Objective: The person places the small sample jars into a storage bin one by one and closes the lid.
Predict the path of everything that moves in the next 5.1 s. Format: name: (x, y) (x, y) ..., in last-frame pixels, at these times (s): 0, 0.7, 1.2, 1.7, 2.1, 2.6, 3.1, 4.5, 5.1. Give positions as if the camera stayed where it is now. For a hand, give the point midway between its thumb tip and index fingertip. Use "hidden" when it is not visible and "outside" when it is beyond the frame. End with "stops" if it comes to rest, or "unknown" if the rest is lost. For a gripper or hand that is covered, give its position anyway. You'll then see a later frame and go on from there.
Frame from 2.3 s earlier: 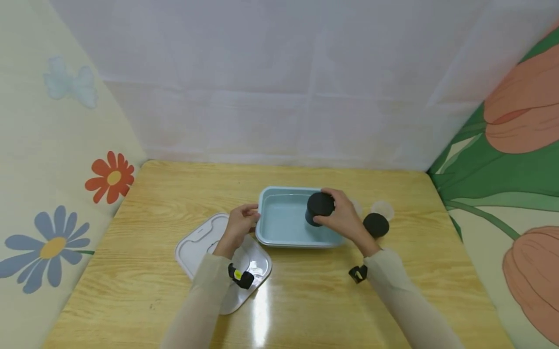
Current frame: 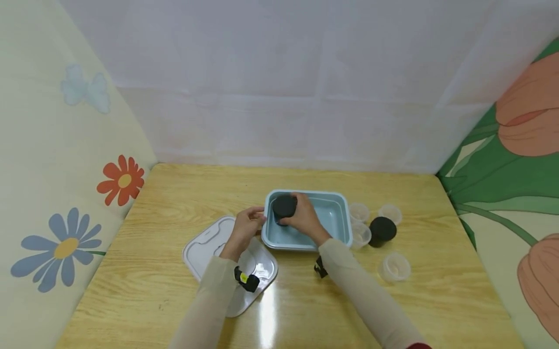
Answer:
right hand: (276, 208) (290, 206) (301, 208) (315, 216) (336, 220) (349, 228) (363, 235) (385, 259) (386, 263)

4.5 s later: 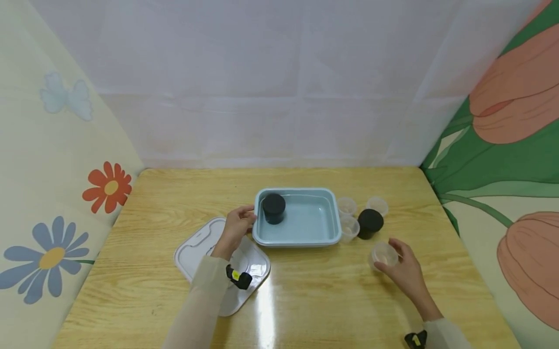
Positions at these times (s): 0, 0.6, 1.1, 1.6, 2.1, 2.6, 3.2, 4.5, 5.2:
small clear plastic jar: (383, 257) (383, 257) (382, 257) (380, 256) (376, 253) (372, 251) (368, 244) (353, 226) (338, 219)
right hand: (374, 250) (376, 254) (374, 254) (371, 252) (367, 249) (363, 247) (358, 241) (343, 222) (329, 216)

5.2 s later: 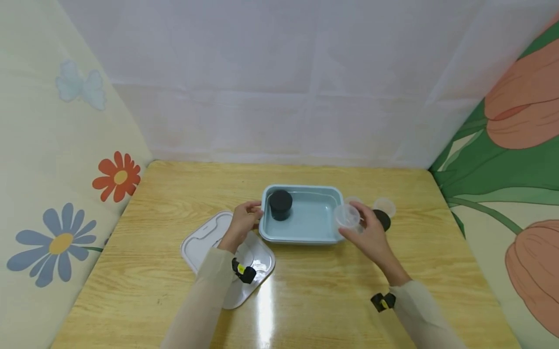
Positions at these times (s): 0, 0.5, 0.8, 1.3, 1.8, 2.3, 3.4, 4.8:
small clear plastic jar: (346, 218) (336, 218) (331, 218) (324, 219) (316, 221) (310, 221) (288, 222) (278, 226)
right hand: (336, 215) (326, 215) (321, 215) (314, 216) (306, 217) (299, 219) (277, 222) (270, 225)

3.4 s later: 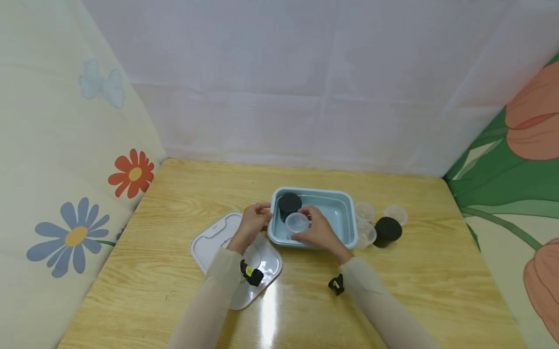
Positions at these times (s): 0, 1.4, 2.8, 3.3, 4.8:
small clear plastic jar: (297, 225) (286, 229) stops
right hand: (285, 224) (278, 227) (303, 218) (314, 220) (362, 229)

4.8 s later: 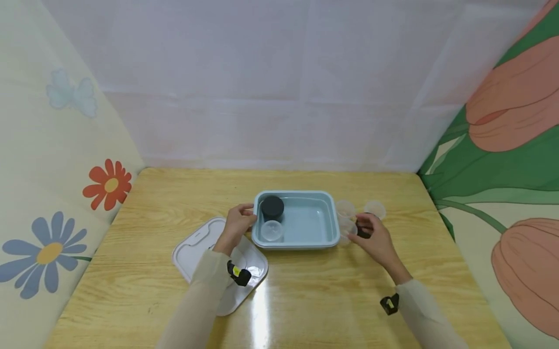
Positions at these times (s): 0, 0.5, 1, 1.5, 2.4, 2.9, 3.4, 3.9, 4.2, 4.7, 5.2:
small black jar: (365, 228) (367, 227) (367, 226) (368, 226) (366, 227) (366, 227) (367, 226) (369, 222) (369, 220) (366, 215) (358, 208)
right hand: (344, 225) (359, 223) (362, 222) (360, 222) (355, 223) (355, 223) (357, 221) (359, 217) (359, 214) (358, 210) (349, 203)

